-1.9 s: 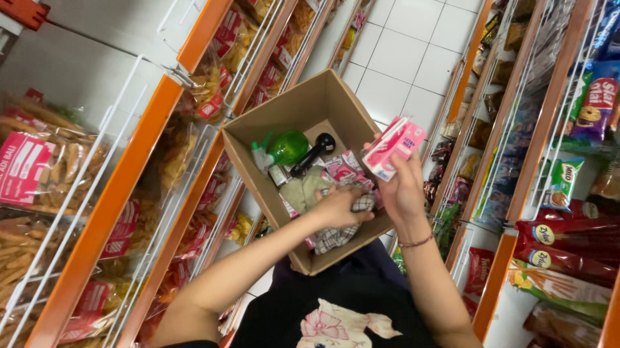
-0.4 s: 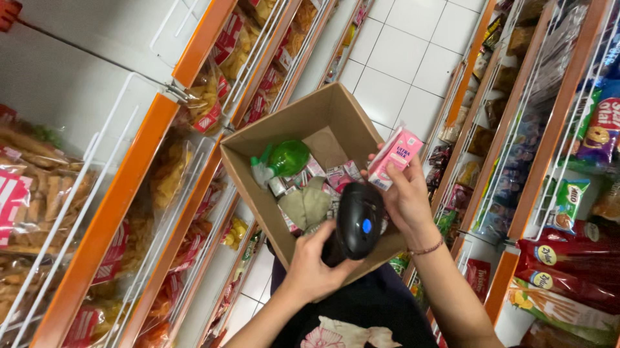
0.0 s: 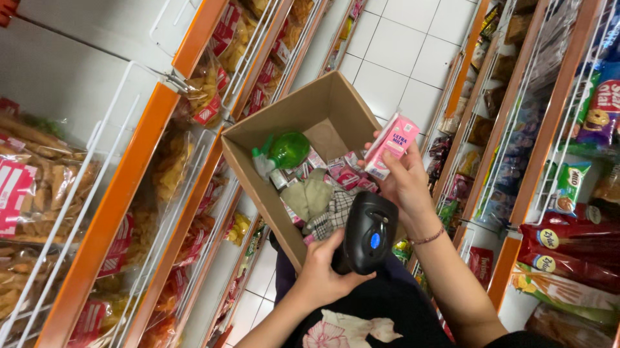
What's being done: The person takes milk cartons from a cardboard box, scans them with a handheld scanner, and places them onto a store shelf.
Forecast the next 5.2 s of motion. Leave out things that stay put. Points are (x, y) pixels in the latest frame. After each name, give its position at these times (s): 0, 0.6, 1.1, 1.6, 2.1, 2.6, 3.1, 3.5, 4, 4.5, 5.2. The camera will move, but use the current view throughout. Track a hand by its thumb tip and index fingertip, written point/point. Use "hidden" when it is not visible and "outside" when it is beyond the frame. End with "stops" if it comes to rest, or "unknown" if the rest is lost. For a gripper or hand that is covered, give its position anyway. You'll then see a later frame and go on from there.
pink Ultra Milk carton: (390, 146) (385, 151) (313, 188) outside outside hidden hidden hidden hidden hidden hidden
black handheld barcode scanner: (366, 234) (306, 174) (288, 185) stops
left hand: (374, 273)/(363, 239) (309, 191)/(305, 184) (314, 231)/(292, 190) outside unknown
right hand: (386, 152)/(390, 129) (375, 158)/(394, 130) (328, 201)/(327, 152) outside/(146, 303) outside unknown

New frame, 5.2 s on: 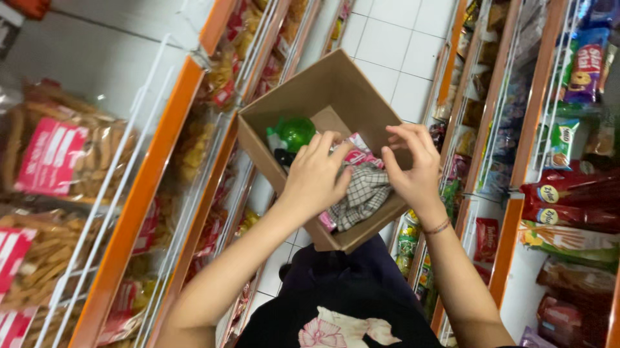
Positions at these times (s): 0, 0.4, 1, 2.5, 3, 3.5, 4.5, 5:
pink Ultra Milk carton: hidden hidden (357, 156) (393, 139) (396, 138) (392, 136) (355, 135) (354, 129)
black handheld barcode scanner: (285, 158) (285, 158) (285, 158) (332, 119) (329, 132) stops
pale green cloth: hidden hidden (358, 135) (358, 135) (358, 135) (339, 153) (332, 54) (299, 66)
left hand: (348, 173)/(350, 147) (357, 161)/(361, 154) (350, 154)/(353, 147) (328, 135)/(329, 118) (329, 151)/(328, 131) (326, 173)/(324, 170) (364, 167)/(366, 136) (362, 192)/(368, 162)
right hand: (386, 147)/(389, 128) (396, 146)/(397, 131) (397, 146)/(395, 132) (384, 154)/(386, 136) (383, 153)/(385, 135) (381, 154)/(382, 136) (378, 141)/(357, 113) (378, 120)/(347, 103)

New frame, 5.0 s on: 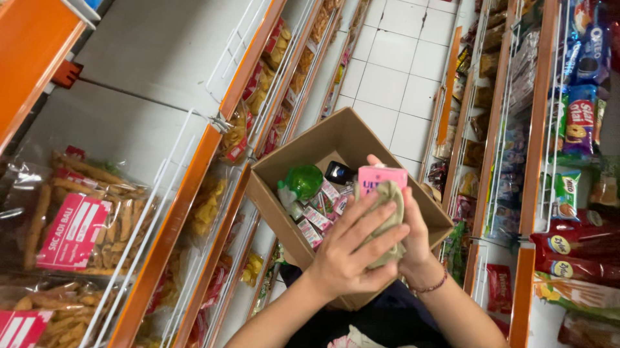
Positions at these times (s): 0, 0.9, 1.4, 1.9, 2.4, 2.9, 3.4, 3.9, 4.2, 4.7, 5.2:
pink Ultra Milk carton: (383, 189) (428, 199) (382, 214) (405, 211) (432, 199) (436, 193) (438, 212) (423, 207) (415, 202) (401, 193) (402, 201)
white checkered cloth: (377, 241) (377, 241) (377, 241) (377, 241) (377, 241) (377, 241) (382, 237) (379, 189) (414, 196) (378, 203) (336, 214)
pale green cloth: (385, 222) (411, 224) (436, 199) (439, 233) (422, 250) (323, 202) (325, 216) stops
left hand: (394, 256)/(402, 229) (375, 253)/(377, 229) (386, 217)/(381, 173) (393, 237)/(394, 187) (391, 260)/(399, 237) (344, 215)/(345, 209) (397, 243)/(397, 199) (370, 195)/(371, 162) (421, 238)/(429, 185) (381, 249)/(390, 201) (344, 233)/(340, 204)
right hand: (410, 184)/(375, 160) (461, 202)/(437, 177) (403, 199)/(385, 184) (411, 214)/(391, 181) (466, 188)/(425, 145) (456, 188)/(426, 177) (443, 210)/(429, 201) (445, 200)/(425, 180) (416, 214)/(397, 189) (411, 193)/(385, 171) (432, 186)/(391, 170)

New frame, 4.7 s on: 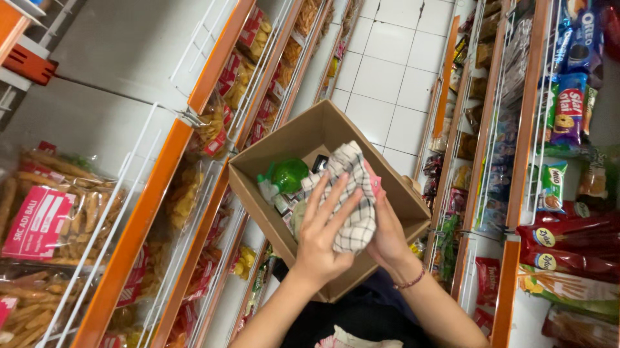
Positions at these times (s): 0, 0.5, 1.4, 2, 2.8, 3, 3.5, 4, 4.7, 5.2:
pink Ultra Milk carton: (372, 186) (371, 194) (358, 209) (369, 204) (401, 165) (394, 173) (394, 171) (398, 158) (393, 153) (415, 158)
black handheld barcode scanner: (321, 164) (321, 164) (321, 164) (321, 164) (321, 164) (341, 156) (332, 161) (328, 145) (370, 224) (336, 178)
white checkered cloth: (346, 196) (306, 210) (321, 218) (344, 208) (343, 245) (339, 236) stops
left hand: (349, 242)/(357, 194) (315, 227)/(311, 198) (326, 218)/(322, 180) (352, 220)/(345, 173) (372, 236)/(357, 212) (354, 166)/(345, 161) (347, 176)/(330, 167) (327, 155)/(330, 160) (376, 270)/(368, 237) (345, 213)/(335, 180)
right hand: (381, 186)/(358, 165) (399, 178)/(360, 163) (384, 198)/(361, 179) (377, 206)/(364, 177) (405, 163)/(403, 148) (399, 166)/(398, 149) (400, 167)/(399, 149) (395, 155)/(398, 142) (390, 147)/(395, 137) (413, 152)/(427, 140)

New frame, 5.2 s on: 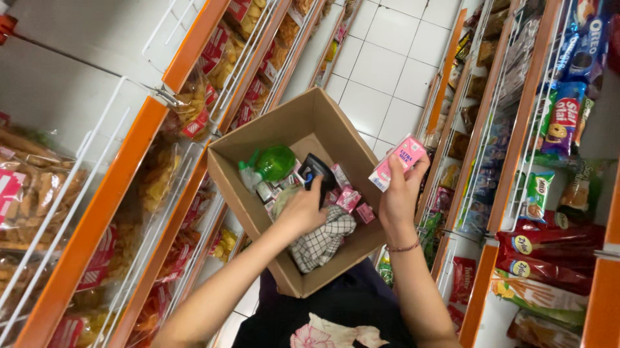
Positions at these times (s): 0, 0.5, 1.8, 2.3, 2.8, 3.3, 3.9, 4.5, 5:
pink Ultra Milk carton: (397, 162) (375, 176) outside hidden hidden hidden hidden hidden hidden
black handheld barcode scanner: (316, 175) (331, 178) (334, 198) stops
left hand: (322, 210)/(317, 175) (338, 193)/(330, 181) unknown
right hand: (396, 156)/(411, 146) (371, 170)/(384, 153) outside unknown

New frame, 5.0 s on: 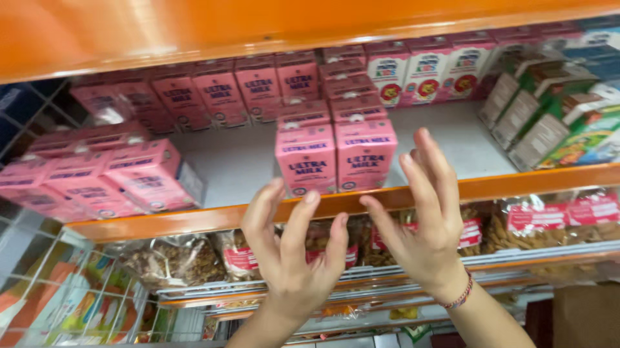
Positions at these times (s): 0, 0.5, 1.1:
left hand: (339, 214)/(309, 195) (570, 322)/(584, 296) outside
right hand: (366, 197)/(402, 156) (591, 304)/outside outside

